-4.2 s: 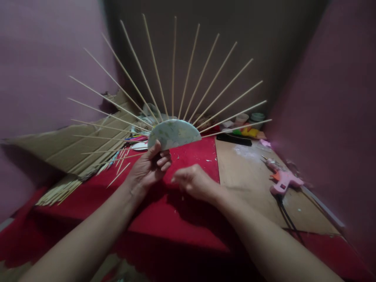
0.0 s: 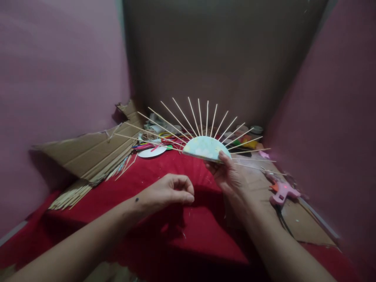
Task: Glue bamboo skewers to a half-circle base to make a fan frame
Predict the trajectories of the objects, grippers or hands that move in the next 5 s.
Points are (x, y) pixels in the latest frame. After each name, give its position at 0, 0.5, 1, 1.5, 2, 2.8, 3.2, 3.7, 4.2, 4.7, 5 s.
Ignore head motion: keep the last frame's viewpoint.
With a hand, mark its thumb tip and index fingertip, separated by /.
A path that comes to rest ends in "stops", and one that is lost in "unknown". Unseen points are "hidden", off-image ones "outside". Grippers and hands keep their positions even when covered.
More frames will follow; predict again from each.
half-circle fan frame with skewer spokes: (206, 146) (192, 162) (187, 168) stops
left hand: (197, 198)/(191, 199) (199, 199)/(197, 200) (191, 169)/(194, 163) (195, 174)/(198, 173) (195, 179)/(191, 183) (193, 175)/(196, 179) (189, 171)/(189, 174) (196, 181)/(192, 183) (187, 171)/(189, 175) (193, 178)/(196, 181) (191, 173)/(194, 176)
right hand: (219, 152)/(219, 150) (201, 164)/(200, 163) (200, 186)/(197, 186) (201, 173)/(199, 173) (195, 176)/(193, 177) (199, 175)/(196, 176) (199, 173)/(196, 175) (197, 176)/(195, 177) (200, 173)/(198, 174) (196, 176)/(196, 177) (198, 176)/(199, 178)

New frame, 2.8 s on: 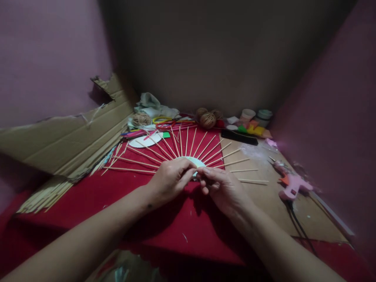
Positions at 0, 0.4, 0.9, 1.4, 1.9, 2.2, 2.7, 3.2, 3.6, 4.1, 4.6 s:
left hand: (195, 171)/(198, 175) (189, 165)/(189, 169) (198, 177)/(193, 179) (187, 165)/(189, 170) (195, 174)/(198, 178) (192, 169)/(197, 172) (197, 174)/(195, 179) (192, 166)/(193, 164) (199, 175)/(203, 172) (196, 170)/(196, 163) (197, 180)/(196, 171)
right hand: (202, 171)/(198, 171) (202, 169)/(198, 170) (199, 172)/(197, 173) (204, 169)/(201, 170) (199, 172)/(198, 173) (201, 172)/(202, 174) (201, 171)/(201, 172) (193, 179)/(192, 183) (195, 176)/(194, 179) (197, 171)/(197, 176) (192, 180)/(194, 189)

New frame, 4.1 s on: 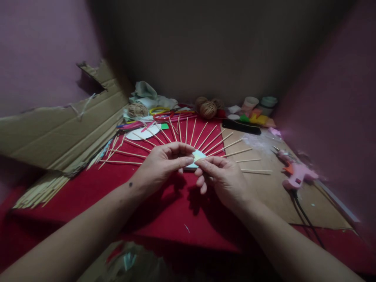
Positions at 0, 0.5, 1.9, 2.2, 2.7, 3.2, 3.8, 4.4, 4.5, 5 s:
left hand: (197, 161)/(196, 153) (198, 171)/(197, 162) (198, 170)/(198, 165) (200, 172)/(201, 168) (197, 171)/(201, 168) (189, 162)/(198, 156) (196, 164)/(196, 146) (195, 169)/(195, 142) (195, 170)/(196, 142) (195, 176)/(202, 146)
right hand: (198, 161)/(198, 167) (192, 171)/(195, 180) (195, 168)/(194, 174) (196, 170)/(198, 177) (201, 164)/(201, 168) (204, 159)/(206, 162) (205, 168)/(205, 162) (200, 163)/(196, 164) (200, 163)/(198, 165) (202, 165)/(202, 167)

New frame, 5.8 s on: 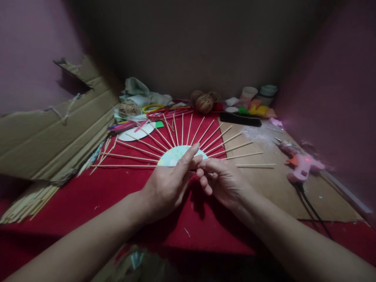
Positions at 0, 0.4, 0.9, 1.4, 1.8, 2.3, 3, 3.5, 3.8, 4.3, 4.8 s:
left hand: (191, 175)/(200, 146) (189, 170)/(188, 138) (186, 172)/(196, 142) (186, 171)/(193, 140) (198, 184)/(211, 160) (198, 188)/(215, 165) (189, 176)/(195, 143) (195, 164)/(187, 141) (193, 163)/(189, 143) (196, 165)/(193, 148) (194, 163)/(192, 148)
right hand: (198, 162)/(196, 165) (198, 163)/(197, 166) (202, 160)/(202, 163) (196, 163)/(194, 167) (196, 165)/(200, 176) (200, 169)/(206, 178) (199, 161)/(201, 164) (192, 170)/(190, 172) (192, 170)/(191, 172) (193, 169)/(194, 174) (194, 166)/(193, 170)

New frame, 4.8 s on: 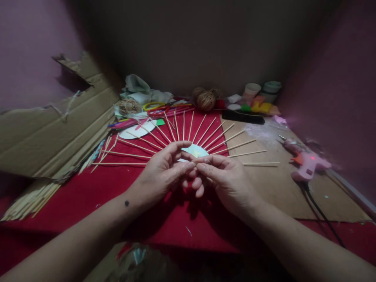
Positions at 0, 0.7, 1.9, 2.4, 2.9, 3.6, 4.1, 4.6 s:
bundle of bamboo skewers: hidden hidden hidden hidden hidden (76, 228) (12, 260) (9, 264)
right hand: (195, 165)/(194, 168) (195, 165)/(195, 172) outside outside outside unknown

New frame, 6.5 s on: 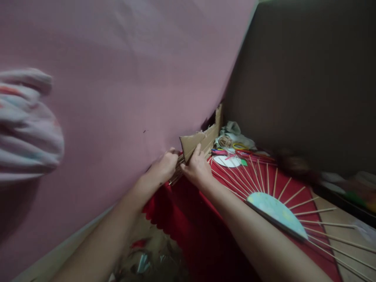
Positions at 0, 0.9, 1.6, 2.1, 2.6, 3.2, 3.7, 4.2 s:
left hand: (179, 164)/(183, 163) (238, 169)/(236, 170) (267, 178)/(265, 178) (268, 178)/(264, 177) (269, 177)/(268, 172) (267, 179)/(267, 172) (267, 174)/(266, 171) (266, 183)/(261, 186)
right hand: (184, 164)/(201, 144) (236, 217)/(230, 214) (288, 199)/(281, 195) (274, 179)/(269, 179) (269, 175)/(266, 174) (268, 177)/(266, 175) (265, 182)/(264, 177) (271, 180)/(269, 176)

